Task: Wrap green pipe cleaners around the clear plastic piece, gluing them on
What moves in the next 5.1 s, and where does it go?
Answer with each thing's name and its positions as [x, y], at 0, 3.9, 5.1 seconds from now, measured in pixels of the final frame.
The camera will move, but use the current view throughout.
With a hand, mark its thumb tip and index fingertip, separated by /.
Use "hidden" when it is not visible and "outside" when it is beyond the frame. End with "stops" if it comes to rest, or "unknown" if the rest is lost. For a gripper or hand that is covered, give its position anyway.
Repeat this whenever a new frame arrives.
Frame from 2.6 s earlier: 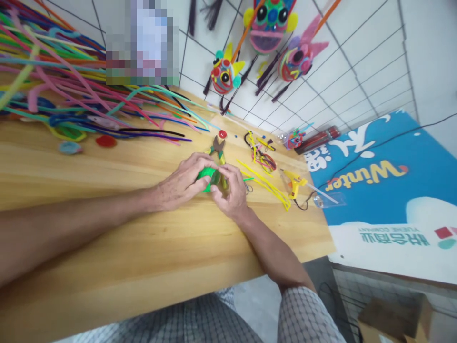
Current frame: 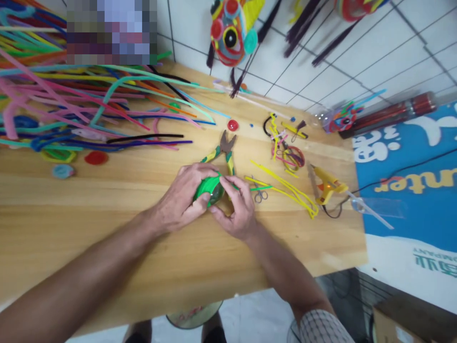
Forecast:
right hand: [211, 207]/[221, 176] [226, 203]/[235, 180] [211, 200]/[214, 181]

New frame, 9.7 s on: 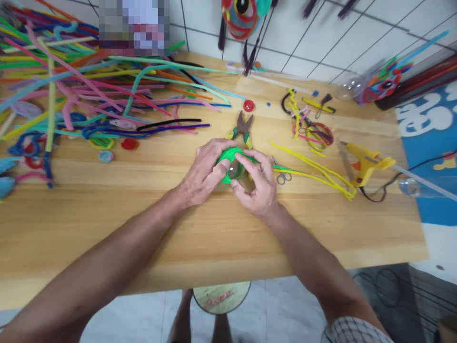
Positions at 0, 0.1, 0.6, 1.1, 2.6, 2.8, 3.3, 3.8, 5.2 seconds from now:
left hand: [229, 162]/[239, 148] [229, 162]/[240, 147] [229, 162]/[241, 146] [230, 165]/[240, 147] [230, 168]/[241, 148] [229, 166]/[239, 149] [227, 162]/[235, 145] [235, 171]/[238, 143] [240, 173]/[246, 145]
right hand: [233, 181]/[233, 154] [233, 180]/[233, 153] [233, 180]/[234, 154] [234, 179]/[235, 153] [235, 179]/[237, 151] [235, 178]/[236, 152] [236, 175]/[234, 151] [238, 172]/[236, 149] [364, 160]/[365, 157]

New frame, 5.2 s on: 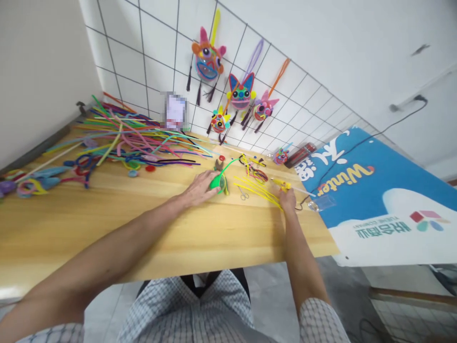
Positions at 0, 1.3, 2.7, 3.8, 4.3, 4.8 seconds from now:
yellow hot glue gun: [284, 186] [243, 180] [242, 179] [243, 178] [280, 176] [288, 187]
right hand: [282, 188]/[283, 187] [237, 184]/[241, 186] [239, 184]/[243, 188] [240, 184]/[244, 187] [276, 180]/[280, 179] [283, 189]/[288, 191]

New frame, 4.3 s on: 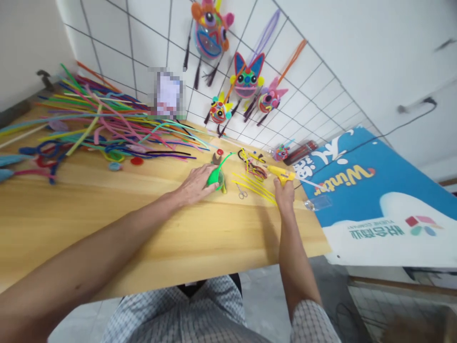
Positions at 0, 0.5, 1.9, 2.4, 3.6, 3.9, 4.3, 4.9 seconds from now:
yellow hot glue gun: [282, 174] [288, 186] stops
right hand: [277, 179]/[281, 178] [282, 188]/[287, 190] [224, 170]/[222, 172] [222, 173]/[219, 172] [216, 184]/[216, 170] stops

